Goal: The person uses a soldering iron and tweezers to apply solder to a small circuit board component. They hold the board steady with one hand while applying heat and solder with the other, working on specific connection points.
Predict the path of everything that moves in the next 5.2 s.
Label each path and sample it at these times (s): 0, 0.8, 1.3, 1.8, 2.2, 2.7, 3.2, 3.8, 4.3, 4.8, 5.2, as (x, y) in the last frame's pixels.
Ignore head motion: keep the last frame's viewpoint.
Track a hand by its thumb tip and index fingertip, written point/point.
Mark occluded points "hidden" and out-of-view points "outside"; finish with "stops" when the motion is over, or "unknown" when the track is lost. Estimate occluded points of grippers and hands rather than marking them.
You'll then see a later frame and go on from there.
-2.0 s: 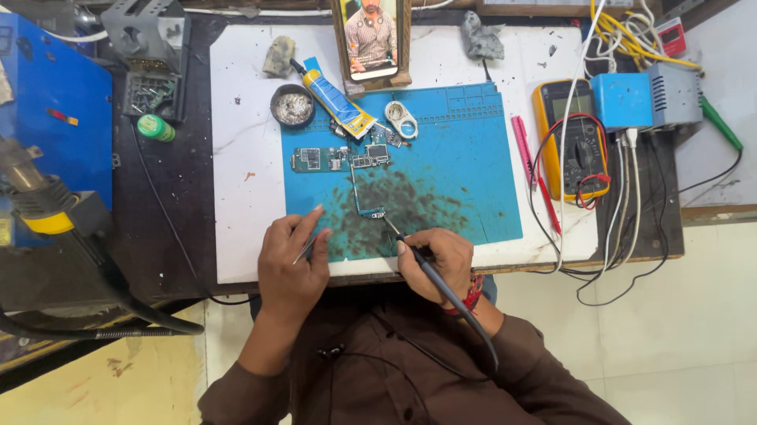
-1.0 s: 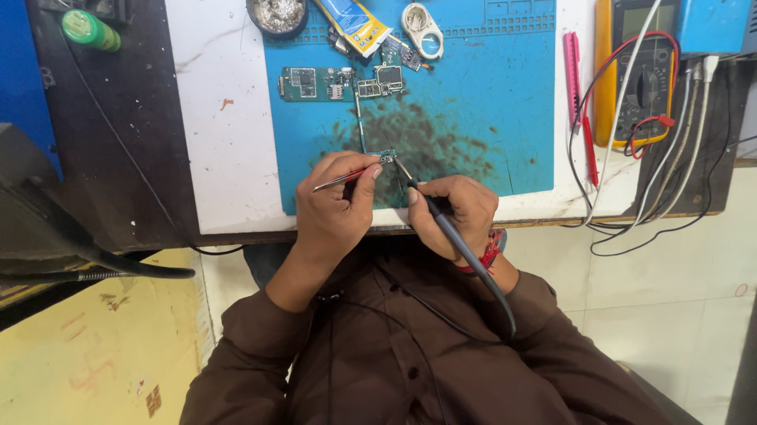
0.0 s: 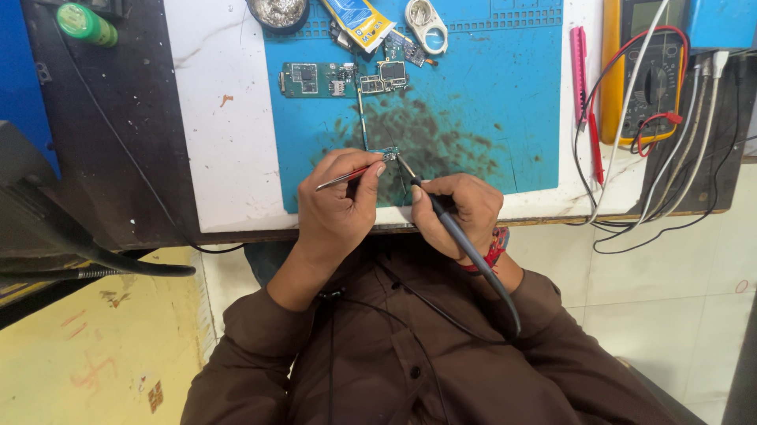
red metal tweezers: (350, 175) (352, 176) (343, 171) (333, 166) (325, 162) (347, 197) (351, 188) stops
left hand: (380, 165)/(376, 158) (380, 166)/(376, 159) (409, 69)/(391, 67) (425, 14)/(426, 2) (351, 150)/(344, 130) (378, 177)/(377, 162) (382, 174)/(380, 161) stops

